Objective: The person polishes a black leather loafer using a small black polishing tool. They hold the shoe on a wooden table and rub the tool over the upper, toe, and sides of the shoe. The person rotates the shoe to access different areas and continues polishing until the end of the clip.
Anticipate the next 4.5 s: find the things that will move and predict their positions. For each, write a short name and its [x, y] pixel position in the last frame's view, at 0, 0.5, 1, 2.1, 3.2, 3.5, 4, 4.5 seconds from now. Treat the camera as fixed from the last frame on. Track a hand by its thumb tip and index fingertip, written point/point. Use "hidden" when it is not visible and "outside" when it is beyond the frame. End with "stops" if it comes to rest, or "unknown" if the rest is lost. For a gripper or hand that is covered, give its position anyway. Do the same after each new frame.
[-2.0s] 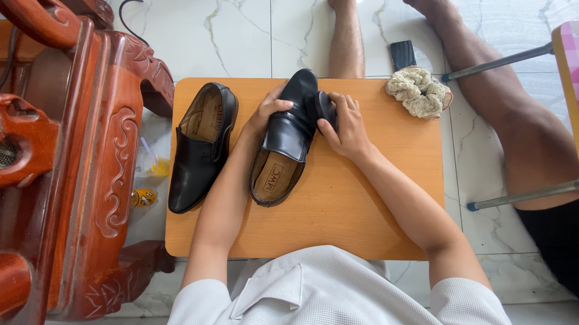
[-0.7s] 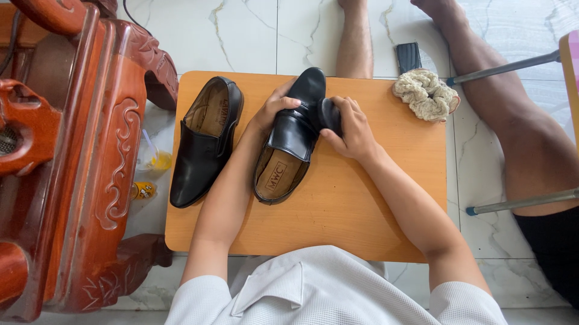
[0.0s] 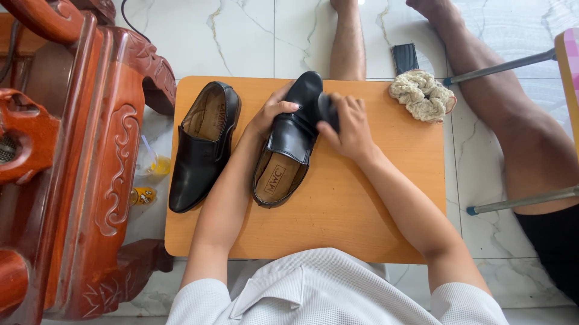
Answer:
black loafer with strap band: [289, 139] [287, 139] [289, 140] [289, 142] [287, 141] [284, 136] [282, 126] [285, 124]
small black shoe brush: [327, 112] [330, 102] [327, 111] [334, 92] [325, 116] [323, 111] stops
left hand: [297, 108]/[310, 84] [295, 110]/[309, 82] [298, 110]/[311, 82] [300, 111]/[311, 84] [297, 109]/[309, 83] [287, 105]/[299, 75] [272, 98]/[283, 65] [278, 98]/[290, 62]
right hand: [315, 127]/[327, 95] [325, 113]/[334, 90] [320, 123]/[328, 95] [332, 104]/[347, 70] [315, 134]/[324, 96] [320, 127]/[325, 93] [313, 127]/[325, 91] [318, 125]/[325, 88]

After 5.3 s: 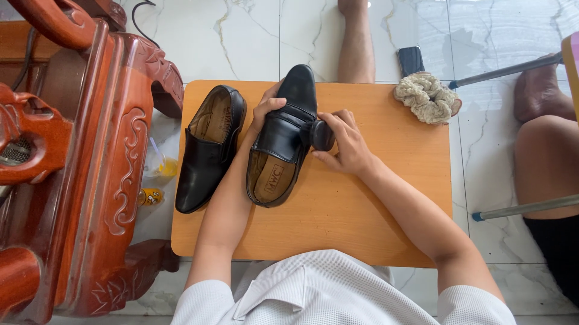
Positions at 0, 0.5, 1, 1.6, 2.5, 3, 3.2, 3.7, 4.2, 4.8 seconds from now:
black loafer with strap band: [283, 135] [286, 138] [284, 140] [288, 143] [290, 147] [291, 147] [288, 149] stops
small black shoe brush: [321, 135] [333, 108] [326, 121] [331, 118] [334, 122] [332, 121] [328, 128] [331, 118] [330, 126] [329, 124]
left hand: [285, 103]/[298, 78] [286, 107]/[303, 83] [286, 108]/[303, 86] [291, 113]/[309, 89] [300, 115]/[313, 94] [301, 116]/[314, 94] [298, 116]/[313, 95] [302, 113]/[312, 98] [302, 112]/[312, 97] [301, 117]/[311, 101]
right hand: [310, 154]/[320, 110] [323, 126]/[338, 91] [319, 137]/[331, 105] [332, 124]/[337, 85] [334, 119]/[344, 135] [331, 118]/[348, 136] [322, 132]/[345, 142] [327, 122]/[348, 132] [322, 133]/[345, 140] [323, 130]/[345, 137]

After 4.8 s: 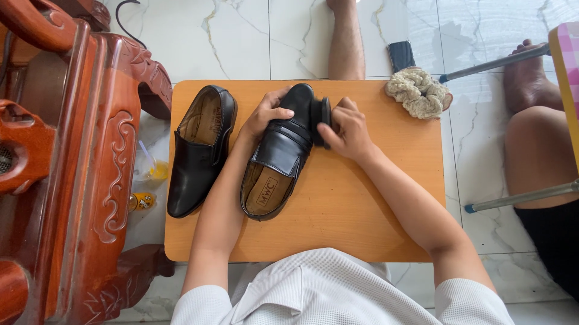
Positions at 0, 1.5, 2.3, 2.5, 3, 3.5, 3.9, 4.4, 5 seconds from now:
small black shoe brush: [321, 121] [318, 133] [323, 115] stops
right hand: [316, 127]/[338, 134] [316, 137]/[336, 146] [330, 109]/[331, 87] [321, 125]/[326, 88] [334, 109]/[330, 85] [324, 122]/[327, 92] [324, 123]/[328, 91] [326, 119]/[333, 85] [323, 124]/[329, 87]

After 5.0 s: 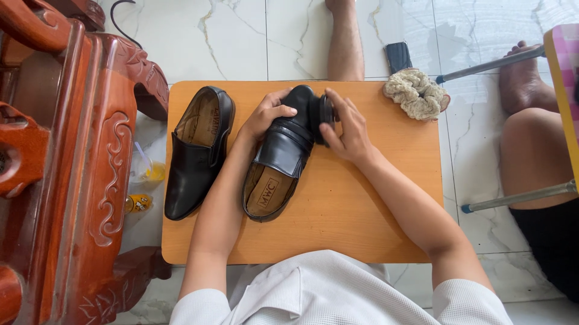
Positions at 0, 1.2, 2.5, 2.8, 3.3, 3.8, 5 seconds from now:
black loafer with strap band: [280, 153] [283, 142] [244, 148] [201, 136] [196, 141] stops
plain black leather loafer: [198, 153] [198, 153] [170, 197] [275, 230] [311, 167] [311, 146] [302, 164]
small black shoe brush: [323, 117] [321, 115] [246, 136] [213, 119] [378, 102] [349, 121] [347, 129]
left hand: [297, 112]/[305, 100] [284, 96]/[286, 78] [134, 231]/[134, 210] [247, 324]/[255, 285] [324, 216]/[306, 199] [305, 122]/[295, 113] [306, 122]/[324, 113]
right hand: [321, 124]/[327, 87] [319, 117]/[328, 82] [252, 162]/[253, 125] [210, 147]/[218, 108] [384, 89]/[373, 90] [341, 132]/[353, 101] [337, 143]/[346, 110]

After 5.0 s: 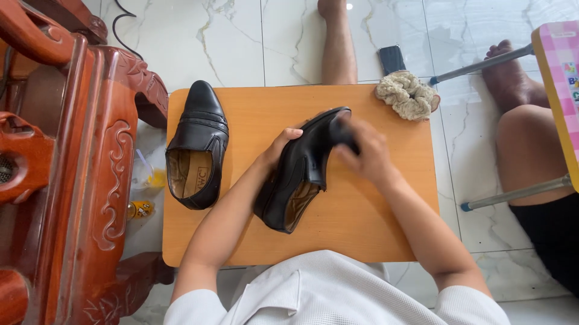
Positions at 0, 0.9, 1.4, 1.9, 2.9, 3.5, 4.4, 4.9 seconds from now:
small black shoe brush: [343, 134] [320, 163] [325, 158] [310, 184] [298, 208] [309, 172] [318, 154] [317, 159]
left hand: [302, 128]/[320, 119] [316, 140]/[327, 114] [316, 138]/[323, 114] [310, 129]/[313, 106] [313, 130]/[316, 108] [315, 126]/[315, 102] stops
right hand: [333, 148]/[341, 115] [316, 176]/[309, 155] [312, 188]/[309, 151] [303, 208]/[301, 176] [287, 234]/[281, 209] [293, 199]/[294, 168] [303, 179]/[333, 160] [303, 186]/[330, 164]

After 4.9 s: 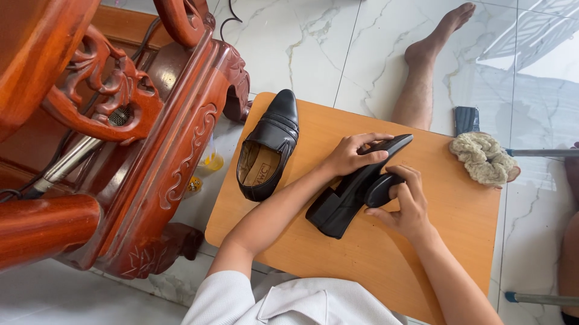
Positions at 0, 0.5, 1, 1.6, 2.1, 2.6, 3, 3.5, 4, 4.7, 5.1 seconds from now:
plain black leather loafer: [354, 188] [355, 186] [356, 186] [352, 183] [354, 178] [349, 180] [351, 173] [358, 168] [362, 172] [362, 175] [357, 181]
small black shoe brush: [383, 190] [392, 169] [391, 168] [391, 159] [395, 153] [393, 163] [398, 152] [393, 166] [400, 157] [406, 152] [403, 152]
left hand: [385, 156]/[390, 138] [387, 153]/[392, 136] [384, 147]/[391, 134] [368, 141]/[387, 135] [359, 141]/[381, 130] [359, 134]/[377, 131] [353, 139]/[365, 139] [357, 141]/[367, 126] [363, 153]/[372, 128] [376, 150]/[379, 135] [374, 151]/[375, 141]
right hand: [362, 210]/[393, 198] [389, 184]/[405, 180] [387, 181]/[403, 179] [386, 171]/[407, 145] [391, 165]/[412, 138] [383, 168]/[407, 147] [395, 165]/[414, 139] [395, 174]/[402, 145] [402, 158]/[405, 141] [404, 157]/[414, 137] [397, 161]/[416, 135]

